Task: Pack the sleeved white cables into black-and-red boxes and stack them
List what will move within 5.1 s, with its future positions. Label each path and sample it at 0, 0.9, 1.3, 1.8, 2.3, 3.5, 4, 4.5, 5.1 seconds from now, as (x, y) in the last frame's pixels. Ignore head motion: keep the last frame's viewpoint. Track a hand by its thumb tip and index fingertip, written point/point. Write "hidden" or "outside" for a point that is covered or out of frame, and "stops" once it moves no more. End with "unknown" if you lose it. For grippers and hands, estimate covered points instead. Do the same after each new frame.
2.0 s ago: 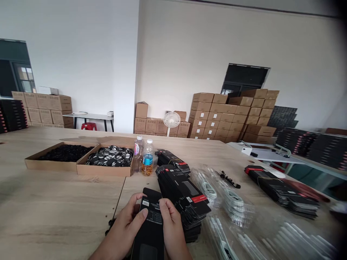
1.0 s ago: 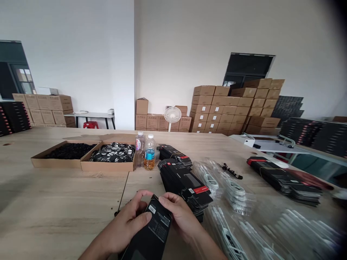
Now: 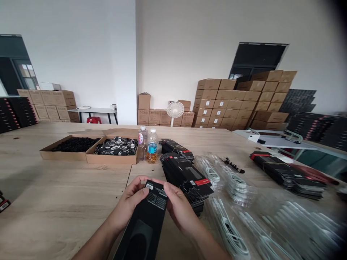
black-and-red box: (144, 225) (157, 225) (153, 208) (156, 197) (157, 202) (154, 190) (158, 218) (169, 247) outside
white cable in clear sleeve: (229, 227) (229, 227) (229, 227) (232, 239) (215, 203) (173, 182) (157, 204) (171, 239) outside
left hand: (149, 188)/(152, 182) (129, 211)/(148, 184) (133, 207)/(146, 188) (145, 212)/(148, 186) (147, 215)/(151, 189) (144, 200)/(147, 179) (154, 203)/(152, 178) (164, 231)/(168, 195) (161, 251)/(167, 241)
right hand: (163, 183)/(152, 183) (154, 211)/(146, 202) (183, 196)/(177, 192) (229, 226)/(211, 223) (221, 216)/(207, 190) (195, 172)/(195, 163) (173, 182)/(176, 163) (191, 217)/(187, 204) outside

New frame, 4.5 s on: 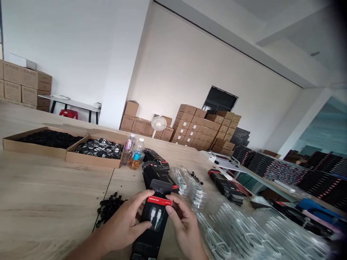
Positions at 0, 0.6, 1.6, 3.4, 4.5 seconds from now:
black-and-red box: (152, 225) (156, 241) (155, 241) outside outside
white cable in clear sleeve: (156, 217) (157, 242) (158, 238) hidden hidden
black-and-red box: (160, 176) (160, 176) (160, 176) (160, 176) (100, 162)
left hand: (146, 219)/(153, 191) (147, 226)/(153, 219) (148, 221)/(156, 220) (88, 179)/(91, 171) (113, 173)/(116, 173)
right hand: (168, 206)/(165, 198) (170, 235)/(168, 227) (172, 234)/(167, 222) (144, 234)/(139, 241) (125, 191)/(119, 184)

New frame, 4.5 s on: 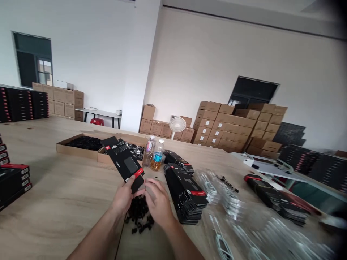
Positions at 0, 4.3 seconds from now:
black-and-red box: (125, 162) (149, 215)
left hand: (137, 174)/(140, 174) (153, 190)/(143, 178)
right hand: (149, 192)/(143, 184) (153, 194)/(155, 183)

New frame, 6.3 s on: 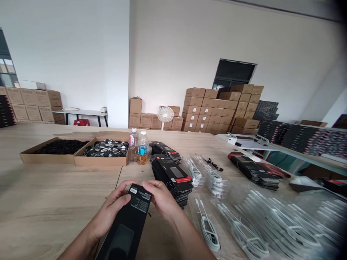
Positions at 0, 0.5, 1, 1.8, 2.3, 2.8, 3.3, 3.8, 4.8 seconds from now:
black-and-red box: (125, 227) (138, 222) (159, 253) (141, 198) (147, 200) (156, 208) (150, 246) outside hidden
white cable in clear sleeve: (208, 227) (208, 227) (208, 227) (198, 201) (179, 189) (153, 208) (153, 245) outside outside
left hand: (132, 192)/(136, 182) (128, 185)/(126, 181) (127, 223)/(141, 208) (120, 208)/(133, 181) (131, 212)/(139, 187) (147, 222)/(148, 196) (155, 231)/(151, 197) (145, 231)/(154, 223) (150, 243)/(160, 246)
right hand: (142, 182)/(138, 188) (153, 182)/(148, 176) outside/(211, 248) (212, 214)/(197, 188) (190, 193)/(196, 160) (175, 202)/(172, 183) (171, 217)/(162, 211) (181, 239)/(177, 224) (180, 259)/(173, 259)

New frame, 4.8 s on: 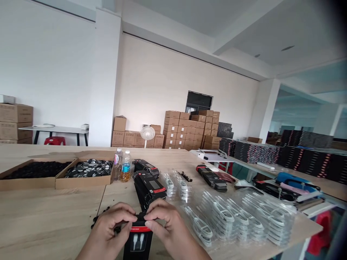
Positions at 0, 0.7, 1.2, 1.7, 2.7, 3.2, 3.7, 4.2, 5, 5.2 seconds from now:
black-and-red box: (139, 240) (74, 225) outside outside outside outside hidden hidden hidden hidden
white cable in clear sleeve: (138, 241) (79, 220) hidden hidden hidden hidden hidden hidden hidden hidden
black-and-red box: (152, 183) (152, 183) (152, 183) (152, 183) (150, 182) (100, 180) (107, 177) (111, 176) (124, 179) (124, 179)
small black plastic hook: hidden hidden hidden hidden hidden hidden (125, 219) (125, 208) hidden hidden
left hand: (131, 221)/(138, 224) (58, 259)/(66, 213) outside outside (125, 196)/(128, 205) (112, 191)/(112, 188) (115, 198)/(116, 192) (114, 199)/(115, 194) (120, 197)/(123, 203) (119, 196)/(121, 204)
right hand: (147, 221)/(144, 224) (124, 209)/(124, 203) unknown

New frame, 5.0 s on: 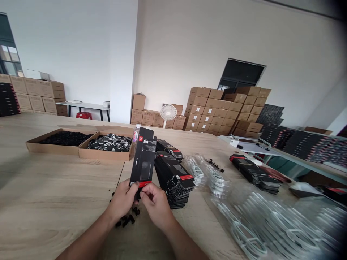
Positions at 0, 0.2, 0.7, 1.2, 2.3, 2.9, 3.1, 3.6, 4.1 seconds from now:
black-and-red box: (144, 160) (144, 161) (155, 166) (143, 167) (136, 208) (138, 199) (138, 207) (142, 213) (141, 221)
left hand: (139, 182)/(143, 188) (139, 181)/(141, 189) (144, 188)/(148, 194) (148, 188)/(152, 189) (141, 183)/(156, 202) (141, 183)/(139, 185) (141, 185)/(137, 180) (144, 180)/(140, 172) (148, 186)/(151, 181)
right hand: (142, 192)/(141, 197) (141, 193)/(141, 198) (146, 192)/(147, 198) (158, 176)/(157, 179) (163, 187)/(154, 188) (144, 198)/(138, 195) (146, 192)/(142, 189) (152, 188)/(152, 173) (158, 180)/(155, 177)

